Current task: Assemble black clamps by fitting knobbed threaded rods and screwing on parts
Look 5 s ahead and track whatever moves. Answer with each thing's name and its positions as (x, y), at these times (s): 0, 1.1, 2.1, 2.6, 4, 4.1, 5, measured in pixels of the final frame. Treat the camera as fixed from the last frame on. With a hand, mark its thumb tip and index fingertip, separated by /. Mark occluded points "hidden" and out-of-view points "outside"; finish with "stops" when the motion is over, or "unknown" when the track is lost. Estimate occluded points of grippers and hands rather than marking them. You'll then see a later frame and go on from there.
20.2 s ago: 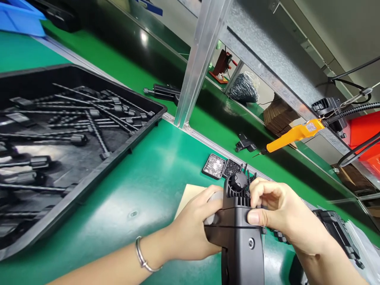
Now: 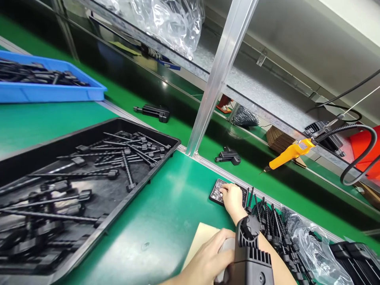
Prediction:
black clamp body with knob: (251, 257) outside outside (251, 275) (251, 277) (251, 277) outside
small silver washer: hidden (279, 248) (262, 276) (263, 278) (261, 276) (261, 276) hidden
small black screw: hidden hidden hidden hidden hidden (242, 196) (266, 274)
left hand: outside/(243, 268) outside/(253, 271) outside/(246, 279) outside/(247, 273) outside/(250, 272) outside/(246, 275) outside/(247, 277)
right hand: (219, 188)/(221, 188) (271, 236)/(273, 246) (249, 192)/(250, 196) (236, 195)/(238, 194) (237, 190)/(239, 193) (239, 186)/(240, 191) (261, 279)/outside

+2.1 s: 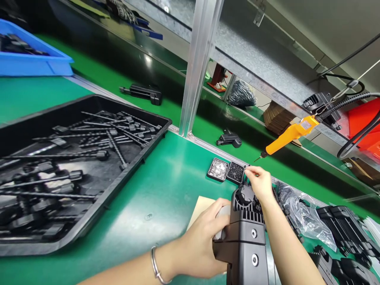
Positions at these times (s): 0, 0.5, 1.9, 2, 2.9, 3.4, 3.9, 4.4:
black clamp body with knob: (245, 241) (244, 233) (244, 235) (244, 235) (247, 249) (247, 250) (247, 252) (247, 249)
small black screw: hidden hidden hidden (238, 173) (255, 231) stops
left hand: (232, 254)/(240, 237) (234, 260)/(241, 232) (228, 258)/(243, 231) (227, 259)/(240, 234) (231, 247)/(240, 235) (232, 247)/(241, 234) (238, 247)/(246, 231) (237, 249)/(245, 232)
right hand: (244, 168)/(245, 172) (232, 172)/(235, 172) (233, 168)/(235, 170) (235, 164)/(236, 168) (251, 235)/(256, 244) (244, 232)/(255, 239) (243, 243)/(259, 234) (250, 246)/(257, 239)

